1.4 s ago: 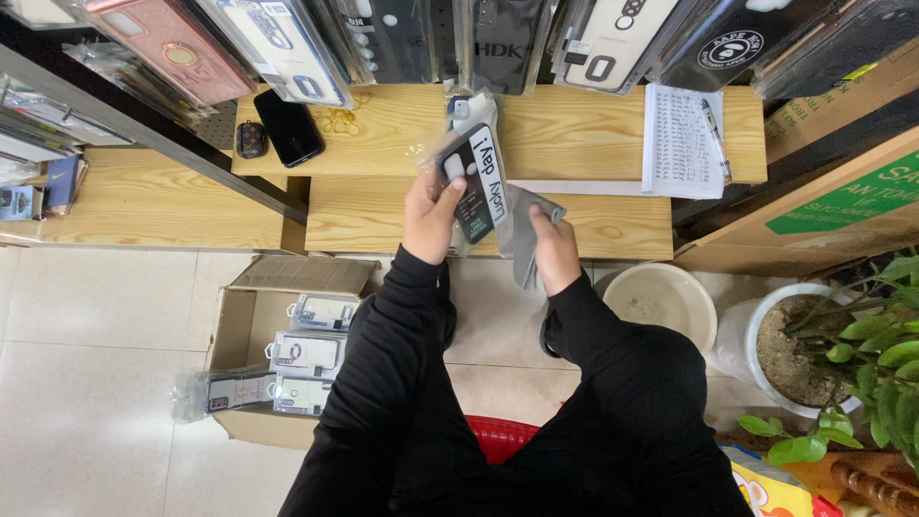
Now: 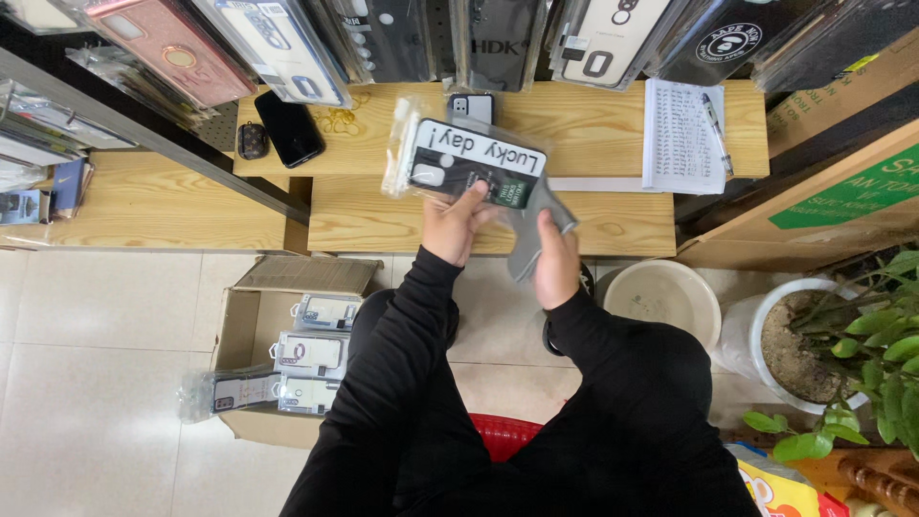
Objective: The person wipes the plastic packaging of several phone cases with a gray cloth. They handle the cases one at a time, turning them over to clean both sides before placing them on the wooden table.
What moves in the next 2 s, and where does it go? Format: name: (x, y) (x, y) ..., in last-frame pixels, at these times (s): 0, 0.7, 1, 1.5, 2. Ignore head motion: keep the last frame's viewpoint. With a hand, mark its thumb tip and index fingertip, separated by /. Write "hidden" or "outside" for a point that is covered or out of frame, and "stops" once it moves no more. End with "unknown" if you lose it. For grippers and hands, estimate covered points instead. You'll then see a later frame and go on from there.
gray cloth: (536, 227) (532, 237) (523, 245) (541, 226) (565, 195)
left hand: (487, 184)/(484, 169) (493, 201)/(488, 187) (478, 187)/(476, 183) (493, 198)/(484, 182) (459, 178)/(465, 177)
right hand: (544, 217)/(536, 212) (532, 215)/(534, 201) (518, 232)/(518, 227) (541, 216)/(537, 208) (565, 214)/(565, 202)

